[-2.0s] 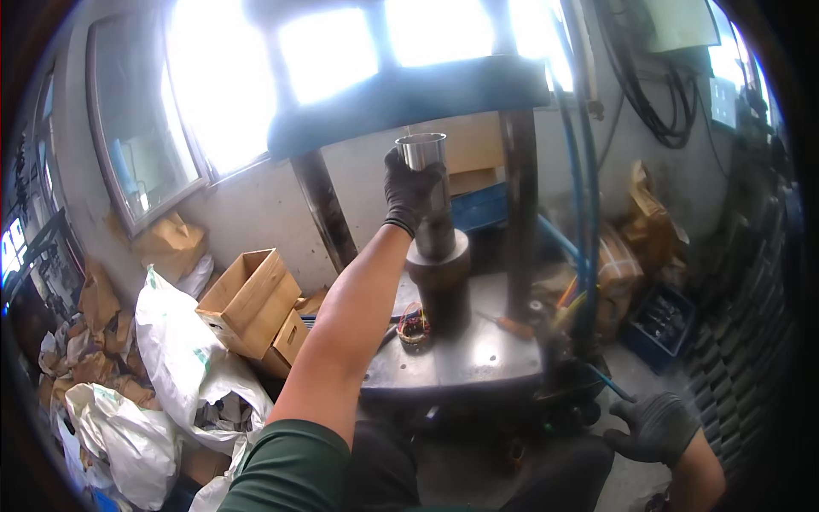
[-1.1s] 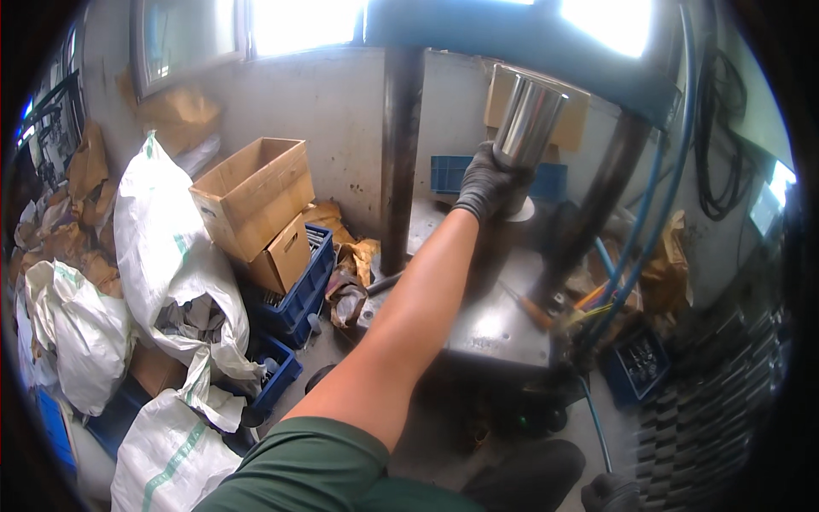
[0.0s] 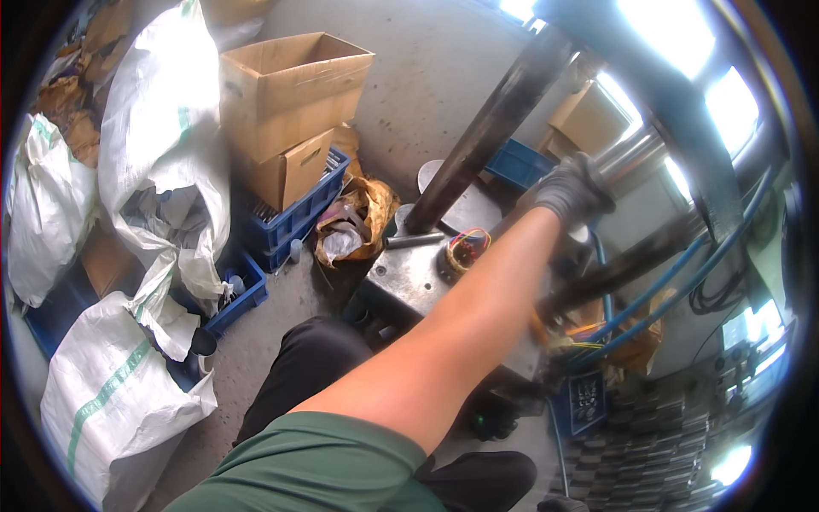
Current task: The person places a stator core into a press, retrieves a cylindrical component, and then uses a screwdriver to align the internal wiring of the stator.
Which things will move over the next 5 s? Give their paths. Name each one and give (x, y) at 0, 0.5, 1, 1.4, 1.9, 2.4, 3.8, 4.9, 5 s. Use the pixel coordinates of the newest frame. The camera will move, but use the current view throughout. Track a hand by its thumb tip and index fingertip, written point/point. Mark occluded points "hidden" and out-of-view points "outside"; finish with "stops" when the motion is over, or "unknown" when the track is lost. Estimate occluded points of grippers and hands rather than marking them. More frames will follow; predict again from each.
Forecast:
shiny steel cylindrical housing: (623, 160) (624, 161) (624, 162) (615, 157) (611, 158) (607, 161) (595, 168) (587, 180) (587, 181)
blue lever with chrome ball knob: (561, 451) (567, 447) (594, 434) (589, 430) (552, 454) (612, 415) (557, 457) (562, 450) (565, 446)
left hand: (607, 203)/(591, 173) (607, 203)/(588, 171) (609, 208)/(590, 176) (605, 205)/(587, 168) (602, 209)/(585, 157) (595, 208)/(582, 152) (593, 194)/(579, 164) (598, 206)/(575, 172) (597, 206)/(574, 174)
right hand: (548, 508)/(545, 504) (566, 498)/(563, 493) (630, 448)/(630, 443) (622, 438)/(629, 421) (526, 509)/(529, 510) (668, 397)/(670, 389) (532, 507)/outside (547, 503)/(549, 497) (556, 499)/(559, 486)

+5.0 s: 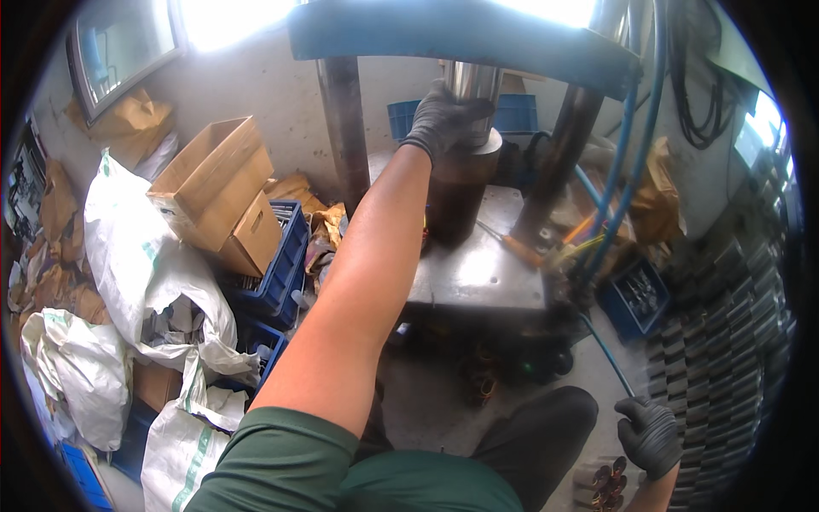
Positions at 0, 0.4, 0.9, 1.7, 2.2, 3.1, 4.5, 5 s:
shiny steel cylindrical housing: (473, 93) (477, 97) (471, 98) (467, 98) (482, 111) (495, 268) (485, 258) (504, 276)
dull gray metal tube: hidden hidden hidden hidden hidden (511, 313) (496, 124) (474, 115)
blue lever with chrome ball knob: (610, 361) (611, 365) (610, 364) (624, 311) (643, 289) (646, 372) stops
left hand: (495, 109)/(462, 95) (497, 112)/(470, 99) (494, 110)/(463, 100) (489, 110)/(447, 81) (496, 147)/(458, 105) (517, 279)/(492, 254) (475, 246)/(464, 233) (509, 279)/(510, 271)
right hand: (624, 423)/(622, 407) (620, 434)/(616, 425) (620, 428)/(616, 421) (686, 267)/(686, 259) (677, 219)/(686, 203) (486, 317)/(525, 270) (479, 142)/(508, 108) (519, 259)/(523, 247)

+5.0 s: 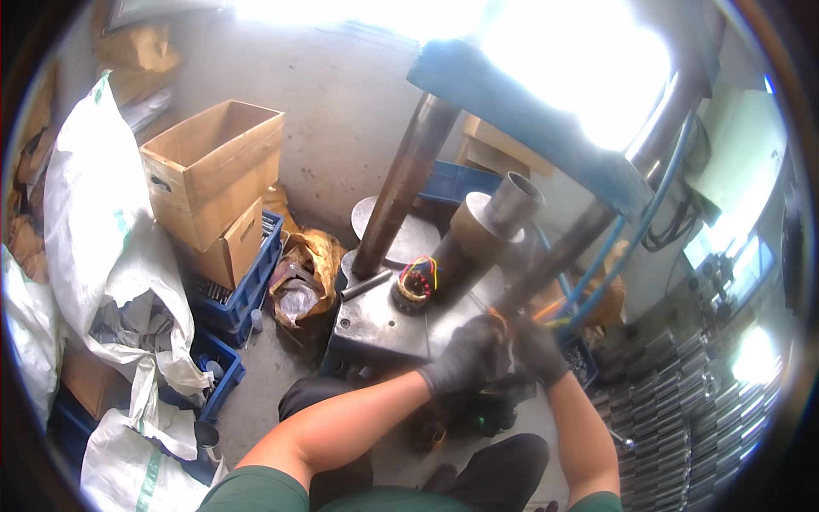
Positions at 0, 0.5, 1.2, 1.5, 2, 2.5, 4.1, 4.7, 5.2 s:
shiny steel cylindrical housing: (496, 343) (506, 417) outside outside (520, 499) (524, 497) hidden hidden hidden
stator core with colored wires: (413, 288) (413, 288) (413, 288) (413, 288) (413, 288) (413, 288) (413, 288) (402, 284) (460, 295)
left hand: (502, 347)/(503, 340) (474, 398)/(484, 382) (415, 330)/(415, 319) (416, 329)/(414, 318) (408, 324)/(403, 309) (407, 322)/(404, 309) (405, 320)/(407, 297) (409, 299)/(404, 281) (463, 317)/(454, 294)
right hand: (506, 330)/(507, 320) (512, 419)/(504, 420) outside (487, 508)/(483, 505) (515, 497)/(513, 495) outside (486, 480)/(484, 480) (544, 447)/(545, 436) (433, 372)/(434, 343)

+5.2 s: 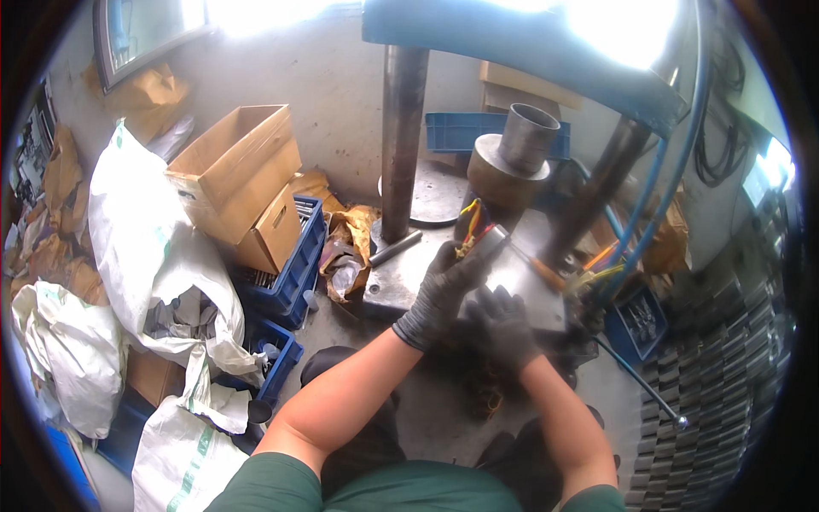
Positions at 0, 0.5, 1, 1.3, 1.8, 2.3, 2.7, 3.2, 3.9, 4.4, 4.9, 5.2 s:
stator core with colored wires: (481, 246) (453, 236) (459, 249) (480, 264) (504, 300) (513, 310) (511, 321) (509, 315) (506, 310) (502, 303) (506, 306) (509, 309)
thin metal pick tool: hidden hidden hidden hidden (575, 345) (585, 337) (587, 330) (590, 320) (570, 348) hidden hidden hidden
left hand: (485, 270)/(475, 245) (425, 228)/(466, 227) (485, 273)/(474, 240) (501, 296)/(467, 233) (514, 334)/(504, 265) (509, 342)/(511, 271) (500, 346)/(518, 286) (505, 357)/(509, 279) (511, 347)/(503, 276) (513, 339)/(499, 276) (518, 332)/(499, 285) (512, 343)/(501, 278)
right hand: (475, 334)/(473, 302) (467, 329)/(466, 307) (525, 292)/(524, 292) (533, 302)/(532, 300) (549, 320)/(547, 314) (552, 319)/(550, 316) (566, 307)/(556, 309) (569, 310)/(560, 311) (539, 324)/(538, 321) (522, 328)/(522, 321) (539, 309)/(540, 300) (545, 319)/(544, 310)

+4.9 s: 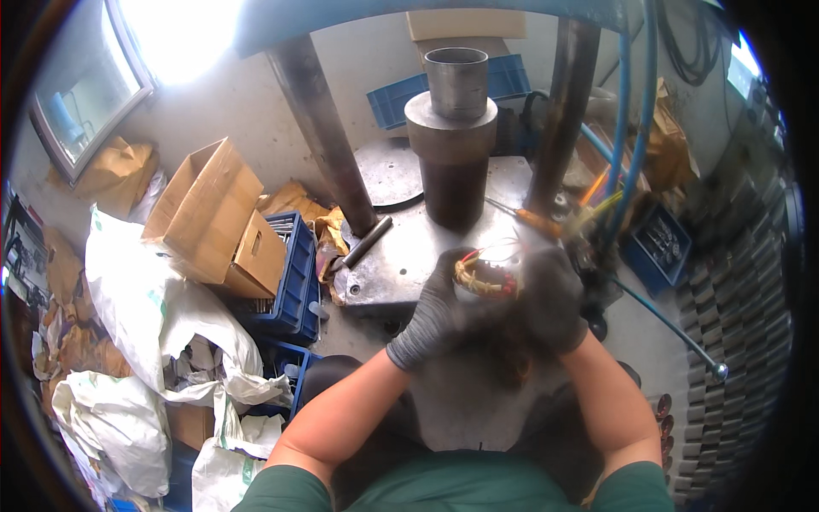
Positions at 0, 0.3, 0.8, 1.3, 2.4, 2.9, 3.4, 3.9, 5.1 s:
stator core with colored wires: (486, 279) (491, 281) (496, 274) (508, 284) (505, 284) (509, 280) (506, 279) (513, 278) (484, 272)
thin metal pick tool: hidden hidden hidden hidden (537, 284) (534, 281) hidden hidden (582, 269)
left hand: (507, 305)/(481, 253) (509, 315)/(477, 246) (513, 305)/(478, 239) (487, 286)/(487, 251) (501, 286)/(489, 254) (505, 281)/(493, 253) (510, 277)/(502, 255) (505, 278)/(488, 245) (502, 304)/(468, 236)
right hand: (531, 271)/(527, 261) (540, 280)/(535, 271) (543, 264)/(518, 257) (535, 262)/(498, 260) (517, 289)/(497, 264) (513, 289)/(500, 260) (518, 284)/(501, 257) (503, 303)/(496, 258) (579, 263)/(564, 251)

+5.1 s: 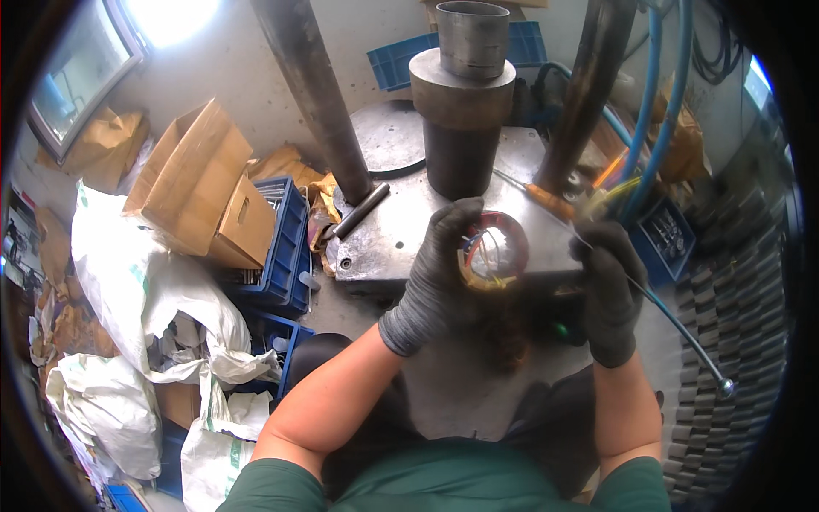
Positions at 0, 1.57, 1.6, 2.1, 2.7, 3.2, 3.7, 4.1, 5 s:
stator core with colored wires: (491, 251) (494, 260) (495, 259) (496, 260) (465, 221) (451, 223) stops
thin metal pick tool: (601, 259) (576, 262) (576, 261) (579, 279) (575, 272) (540, 263) (538, 261) (567, 241) (557, 256)
left hand: (508, 287)/(476, 209) (512, 294)/(502, 222) (512, 289)/(505, 225) (507, 281)/(508, 229) (440, 218)/(467, 208) (408, 203)/(466, 210) (419, 204)/(474, 214) (411, 205)/(469, 215) (408, 206)/(466, 213)
right hand: (599, 251)/(583, 236) (564, 259)/(553, 255) (565, 257)/(553, 255) (566, 272)/(558, 265) (570, 268)/(563, 258) (533, 262)/(527, 250) (529, 257)/(520, 247) (573, 237)/(555, 230) (553, 253)/(541, 243)

